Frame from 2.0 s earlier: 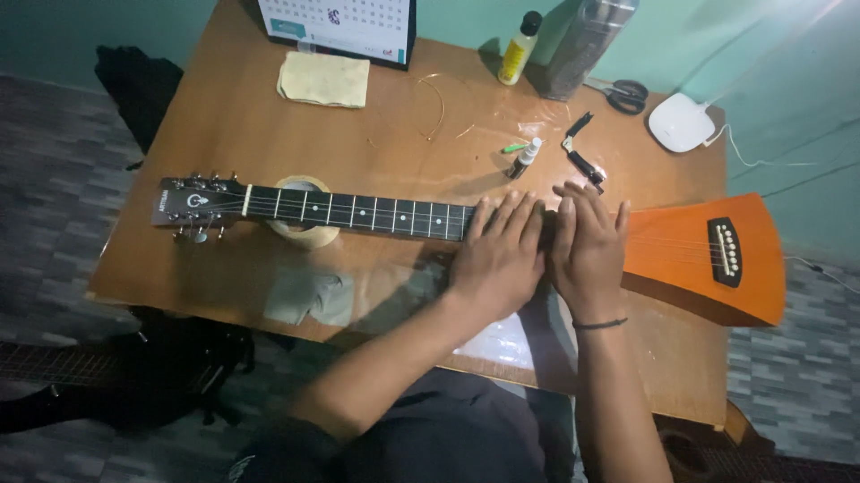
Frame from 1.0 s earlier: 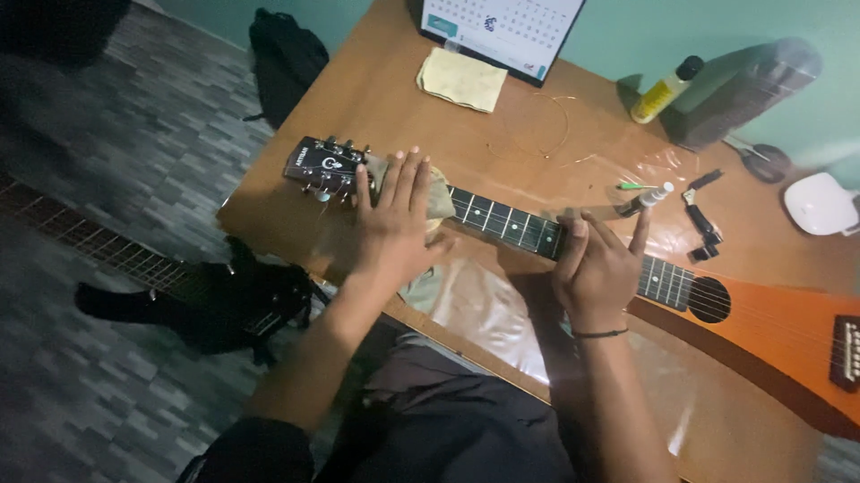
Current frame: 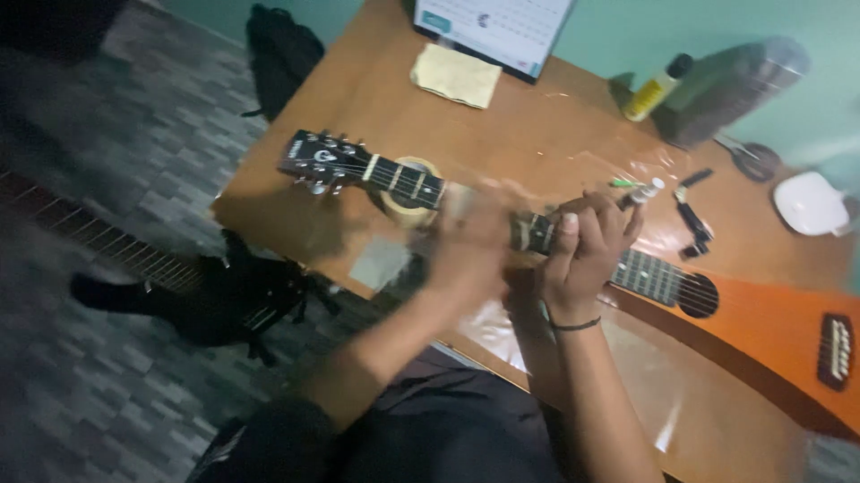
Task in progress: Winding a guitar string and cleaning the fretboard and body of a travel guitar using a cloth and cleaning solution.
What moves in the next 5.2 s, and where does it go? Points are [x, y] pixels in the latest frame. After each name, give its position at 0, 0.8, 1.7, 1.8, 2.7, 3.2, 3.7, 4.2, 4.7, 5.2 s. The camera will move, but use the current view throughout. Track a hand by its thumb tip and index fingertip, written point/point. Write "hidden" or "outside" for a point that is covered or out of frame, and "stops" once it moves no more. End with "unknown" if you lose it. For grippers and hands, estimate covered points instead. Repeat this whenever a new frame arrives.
small grey-beige cleaning cloth: [481, 215] [352, 174] [376, 180] [391, 182] [408, 181] [416, 186] [432, 189] [451, 201] [456, 205] [498, 218]
left hand: [501, 278]/[503, 219] [407, 233]/[358, 139] [426, 252]/[393, 167] [443, 246]/[410, 163] [466, 255]/[436, 170] [470, 261]/[445, 176] [481, 268]/[463, 178] [484, 263]/[486, 186] [504, 275]/[502, 196] [473, 260]/[484, 181]
right hand: [577, 218]/[557, 225] [540, 214]/[534, 221] [530, 210]/[528, 215] [522, 209]/[526, 210] [503, 206]/[515, 201] [503, 207]/[515, 198] [507, 247]/[545, 199] [516, 256]/[553, 200] [517, 259]/[552, 199] [529, 262]/[548, 201]

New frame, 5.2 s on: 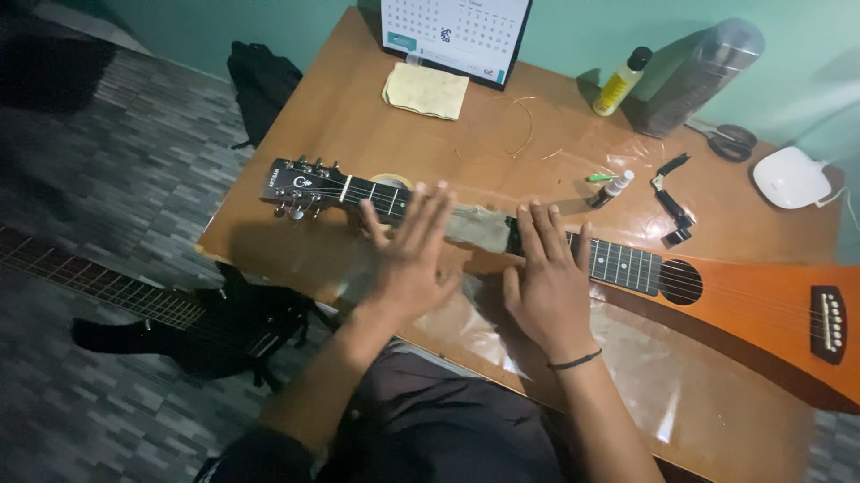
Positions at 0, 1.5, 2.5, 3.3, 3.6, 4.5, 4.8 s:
small grey-beige cleaning cloth: [473, 228] [522, 240] [578, 250] [598, 255] [609, 259] [615, 260] [655, 269]
left hand: [454, 272]/[454, 194] [461, 274]/[486, 205] [475, 288]/[491, 204] [523, 294]/[548, 215] [528, 292]/[550, 216] [529, 295]/[551, 216] [558, 292]/[574, 223]
right hand: [508, 268]/[519, 207] [476, 283]/[500, 226] [507, 286]/[550, 230] [547, 289]/[575, 239] [558, 292]/[587, 241] [557, 282]/[584, 238] [607, 286]/[632, 246]

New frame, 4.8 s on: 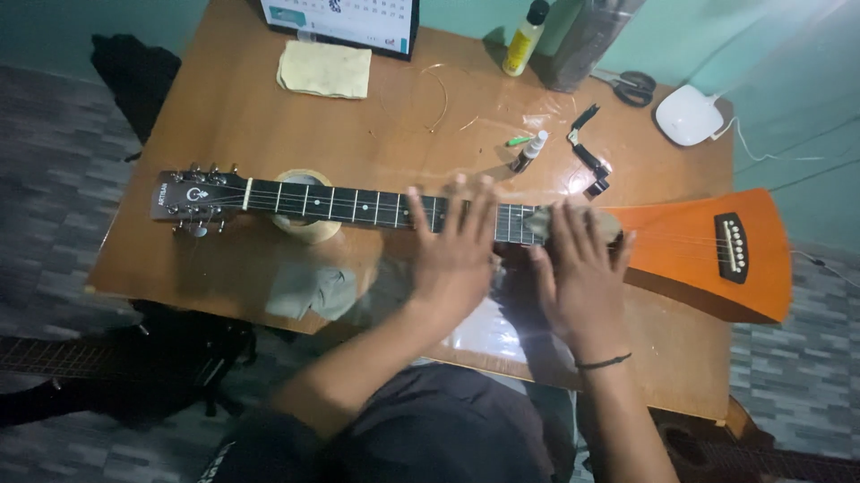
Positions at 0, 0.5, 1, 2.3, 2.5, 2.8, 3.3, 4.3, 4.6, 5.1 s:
small grey-beige cleaning cloth: [575, 225] [593, 227] [614, 227] [714, 235] [712, 232] [659, 241] [555, 238] [426, 293] [429, 296] [412, 266]
left hand: [491, 263]/[494, 191] [515, 260]/[539, 199] [516, 268]/[539, 198] [587, 287]/[617, 216] [587, 287]/[618, 216] [579, 290]/[608, 215] [479, 277]/[491, 223] [415, 275]/[422, 256] [442, 294]/[440, 271] [456, 308]/[434, 276]
right hand: [534, 249]/[552, 206] [556, 256]/[561, 212] [563, 240]/[584, 201] [659, 249]/[685, 215] [659, 254]/[677, 223] [603, 262]/[617, 224] [549, 254]/[541, 241] [443, 314]/[442, 304] [552, 407]/[566, 431] [563, 404]/[564, 405]

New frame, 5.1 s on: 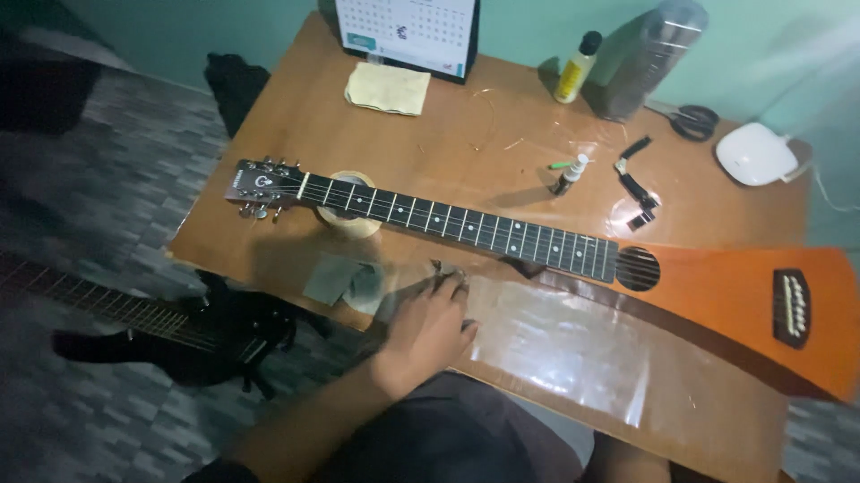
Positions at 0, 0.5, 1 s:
left hand: [478, 323]/[462, 290] [484, 306]/[472, 281] [421, 256]/[422, 273]
right hand: [591, 456]/[593, 458] [603, 461]/[603, 452] [601, 434]/[602, 434]

